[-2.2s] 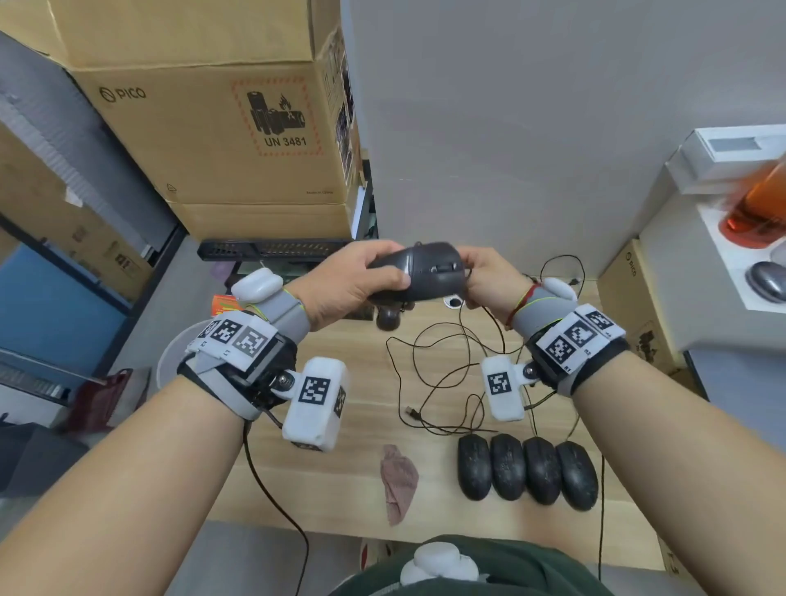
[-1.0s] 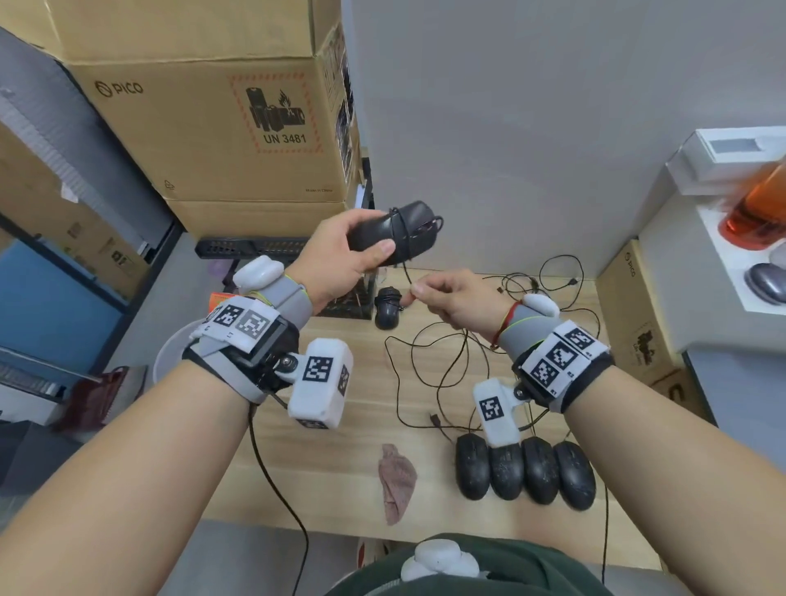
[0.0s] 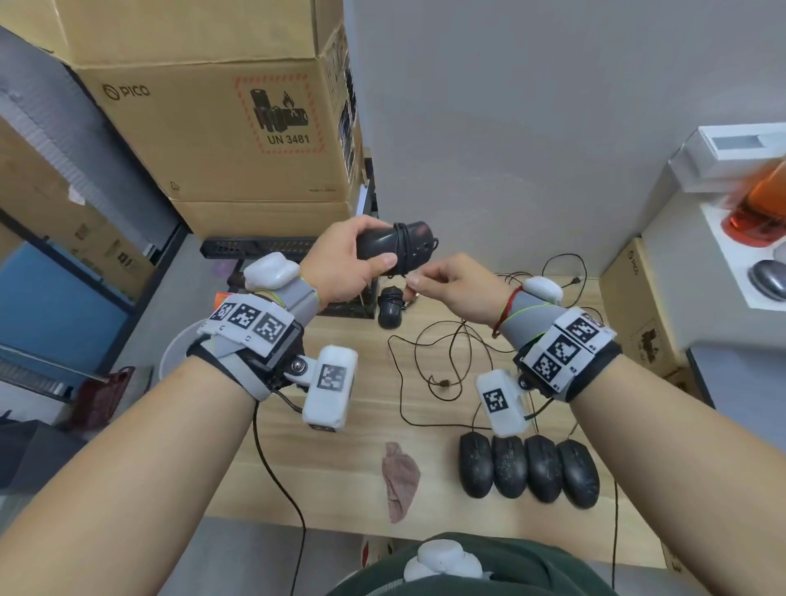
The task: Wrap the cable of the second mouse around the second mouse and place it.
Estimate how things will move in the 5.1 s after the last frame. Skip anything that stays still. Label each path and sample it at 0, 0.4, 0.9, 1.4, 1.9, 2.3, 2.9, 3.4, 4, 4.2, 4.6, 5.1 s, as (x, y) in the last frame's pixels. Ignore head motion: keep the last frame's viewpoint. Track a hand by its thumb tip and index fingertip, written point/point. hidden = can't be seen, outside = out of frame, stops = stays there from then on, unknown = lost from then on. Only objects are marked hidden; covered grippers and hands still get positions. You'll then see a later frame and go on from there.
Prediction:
black wired mouse: (397, 247) (413, 289) (391, 244) (420, 280) (386, 243) (414, 293) (431, 299) (409, 255) (393, 264) (388, 266) (394, 267) (397, 270)
left hand: (392, 256)/(390, 229) (405, 300)/(415, 273) (388, 258)/(383, 231) (410, 290)/(420, 260) (384, 255)/(377, 230) (405, 301)/(410, 277) (441, 278)/(426, 280) (401, 231)/(411, 235) (376, 246)/(393, 256) (371, 257)/(391, 258) (395, 226)/(413, 252) (392, 222)/(405, 255)
right hand: (408, 278)/(407, 300) (426, 233)/(429, 257) (409, 275)/(411, 297) (433, 244)/(437, 257) (414, 275)/(412, 294) (423, 243)/(429, 262) (422, 248)/(429, 272) (414, 281)/(408, 285) (397, 266)/(388, 268) (396, 268)/(398, 259) (416, 259)/(409, 249) (424, 264)/(427, 273)

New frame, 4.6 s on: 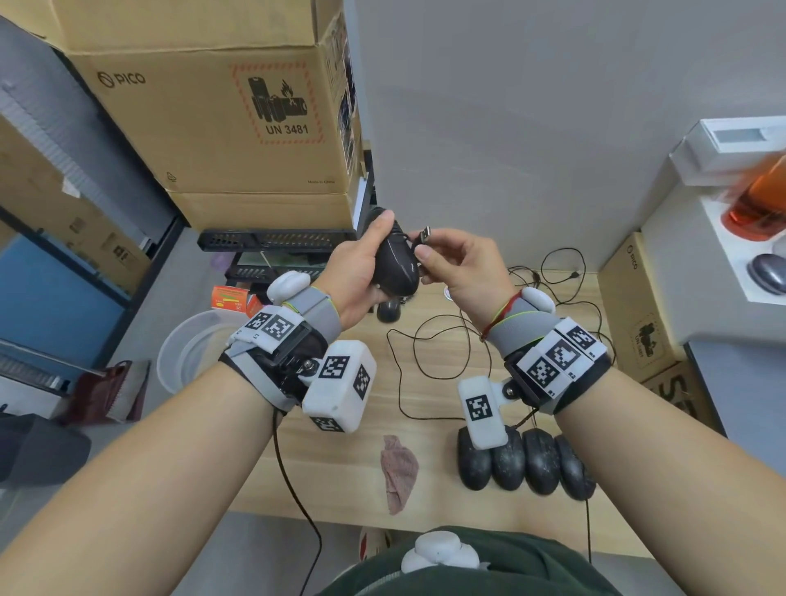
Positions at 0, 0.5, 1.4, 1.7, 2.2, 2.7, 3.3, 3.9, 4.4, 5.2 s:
black wired mouse: (394, 259) (398, 263) (404, 261) (401, 261) (402, 274) (408, 276) (402, 304) (406, 274) (413, 269) (443, 296)
left hand: (396, 217)/(413, 243) (393, 213)/(405, 247) (420, 225)/(404, 238) (417, 216)/(412, 251) (428, 232)/(425, 256) (423, 243)/(431, 256) (431, 286)/(428, 285) (413, 259)/(414, 262) (412, 259)/(416, 267) (391, 326)/(373, 326)
right hand: (417, 251)/(410, 240) (424, 256)/(428, 265) (420, 257)/(423, 265) (419, 255)/(421, 238) (417, 257)/(415, 230) (420, 245)/(440, 254) (429, 253)/(433, 260) (414, 270)/(416, 268) (419, 263)/(418, 257) (443, 283)/(443, 292)

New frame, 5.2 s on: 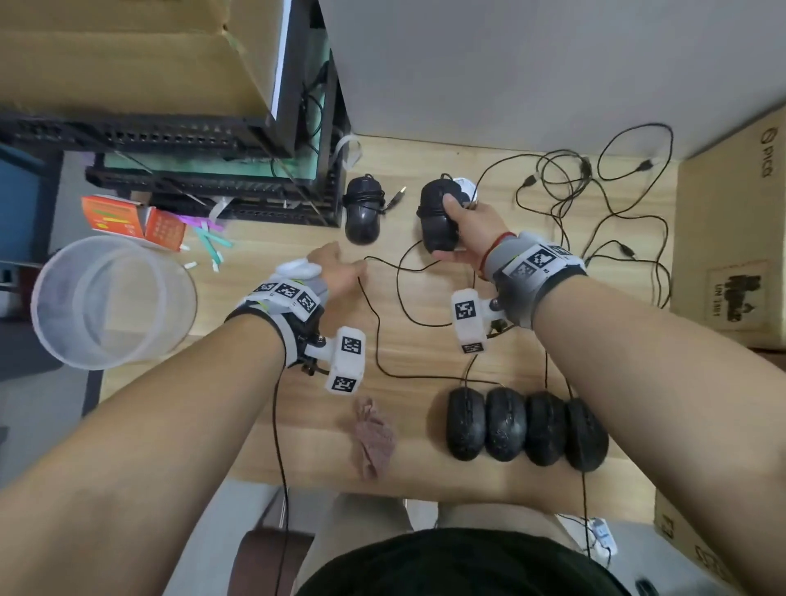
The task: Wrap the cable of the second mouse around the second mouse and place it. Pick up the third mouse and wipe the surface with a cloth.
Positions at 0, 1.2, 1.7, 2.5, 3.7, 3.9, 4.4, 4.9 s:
black wired mouse: (440, 215) (401, 214) stops
black wired mouse: (465, 423) (465, 423) (465, 423) hidden (459, 415) (462, 409) (450, 405) (421, 386)
small pink cloth: (373, 437) (373, 437) (373, 437) (376, 431) (528, 384) (535, 386) (505, 401) (465, 357)
left hand: (363, 261)/(339, 254) (375, 260)/(335, 249) (358, 251)/(338, 267) (379, 408)/(361, 395) (479, 442)/(438, 398) (488, 452)/(442, 397) (478, 450)/(441, 419) (429, 347)/(466, 369)
right hand: (442, 199)/(441, 210) (408, 189)/(425, 192) (420, 210)/(430, 204) (391, 366)/(392, 368) (539, 390)/(549, 388) (545, 394)/(557, 391) (516, 406)/(512, 385) (468, 362)/(464, 340)

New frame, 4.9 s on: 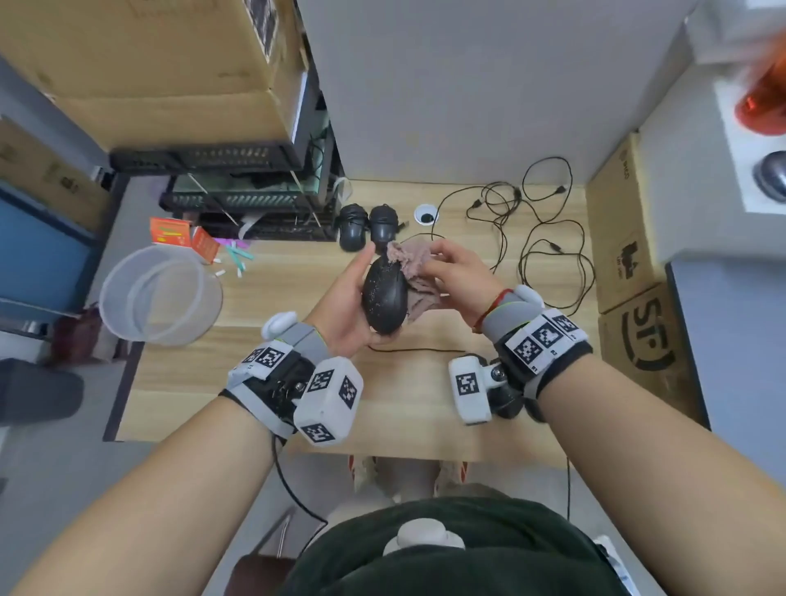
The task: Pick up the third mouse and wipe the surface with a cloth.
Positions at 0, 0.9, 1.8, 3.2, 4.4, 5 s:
black wired mouse: (384, 295) (355, 252) (343, 248) (329, 235) (326, 210) (323, 189)
small pink cloth: (415, 274) (370, 220) (364, 239) (350, 233) (339, 226) (334, 230)
left hand: (382, 244)/(413, 275) (327, 215)/(360, 227) (313, 215)/(338, 219) (318, 195)/(335, 190) (310, 173)/(337, 187) (300, 162)/(331, 172)
right hand: (415, 270)/(411, 256) (366, 227)/(370, 210) (360, 246)/(354, 241) (346, 225)/(352, 201) (324, 221)/(330, 209) (321, 225)/(323, 208)

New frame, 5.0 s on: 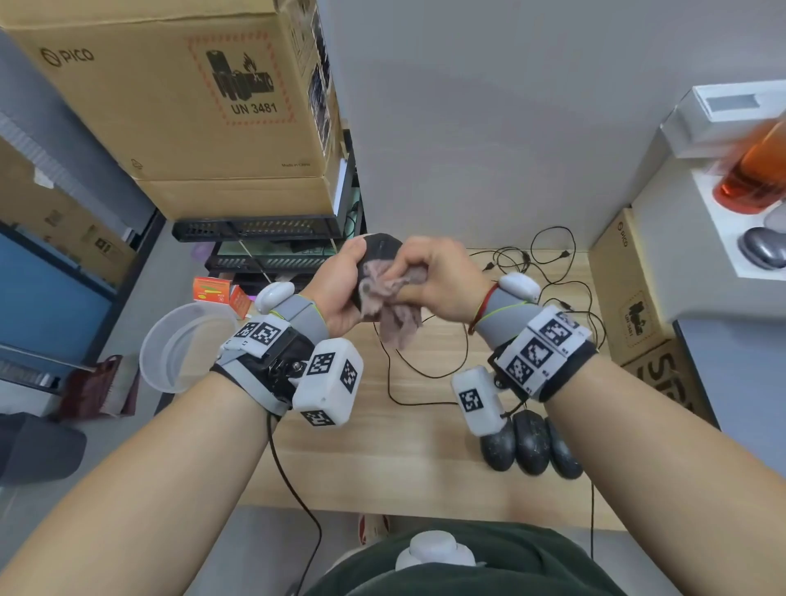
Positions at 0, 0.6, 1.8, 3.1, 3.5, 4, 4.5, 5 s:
black wired mouse: (375, 264) (386, 283) (405, 292) (374, 267) (374, 274) (382, 282) (391, 287) (388, 272)
small pink cloth: (393, 300) (415, 259) (404, 248) (400, 293) (406, 304) (413, 282) (420, 287) (405, 305)
left hand: (360, 243)/(381, 250) (381, 247)/(405, 264) (377, 229)/(436, 258) (361, 240)/(375, 233) (361, 245)/(375, 237) (381, 237)/(372, 252) (370, 248)/(409, 262) (373, 244)/(400, 243)
right hand: (381, 295)/(386, 282) (407, 250)/(419, 239) (401, 248)/(390, 237) (399, 306)/(388, 301) (399, 323)/(391, 316) (407, 271)/(401, 262) (401, 263)/(406, 259) (384, 294)/(380, 283)

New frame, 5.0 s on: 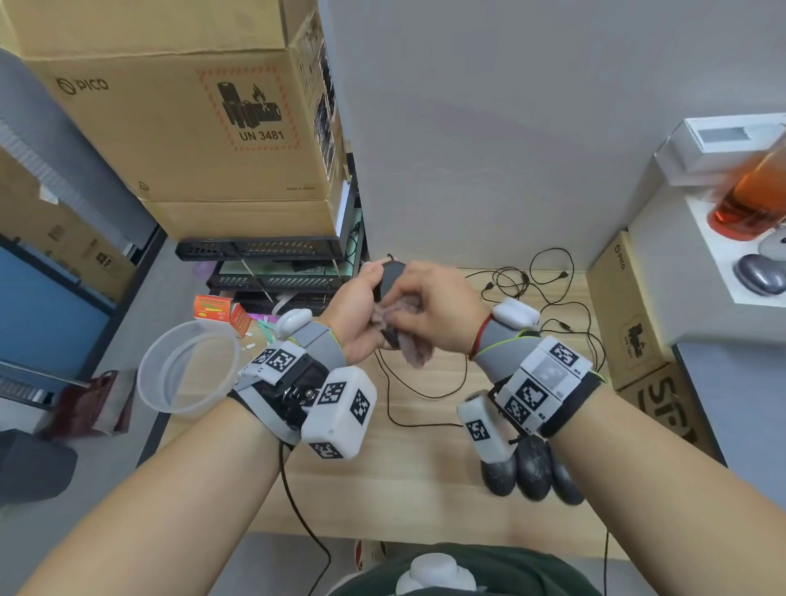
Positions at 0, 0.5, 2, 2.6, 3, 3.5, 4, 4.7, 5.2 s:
black wired mouse: (391, 295) (399, 284) (392, 298) (392, 285) (390, 286) (385, 299) (383, 293) (385, 278) (389, 289)
small pink cloth: (408, 329) (409, 346) (422, 274) (410, 333) (385, 343) (423, 307) (417, 308) (413, 301) (444, 287)
left hand: (376, 267)/(402, 266) (386, 271)/(399, 261) (373, 268)/(391, 264) (387, 265)/(398, 268) (387, 271)/(386, 275) (397, 281)/(390, 281) (385, 261)/(400, 284) (393, 249)/(399, 270) (381, 241)/(389, 269)
right hand: (387, 318)/(384, 307) (382, 338)/(383, 327) (417, 284)/(412, 260) (403, 327)/(392, 320) (393, 343)/(378, 348) (402, 291)/(391, 278) (398, 307)/(404, 281) (373, 302)/(420, 285) (423, 268)/(431, 272)

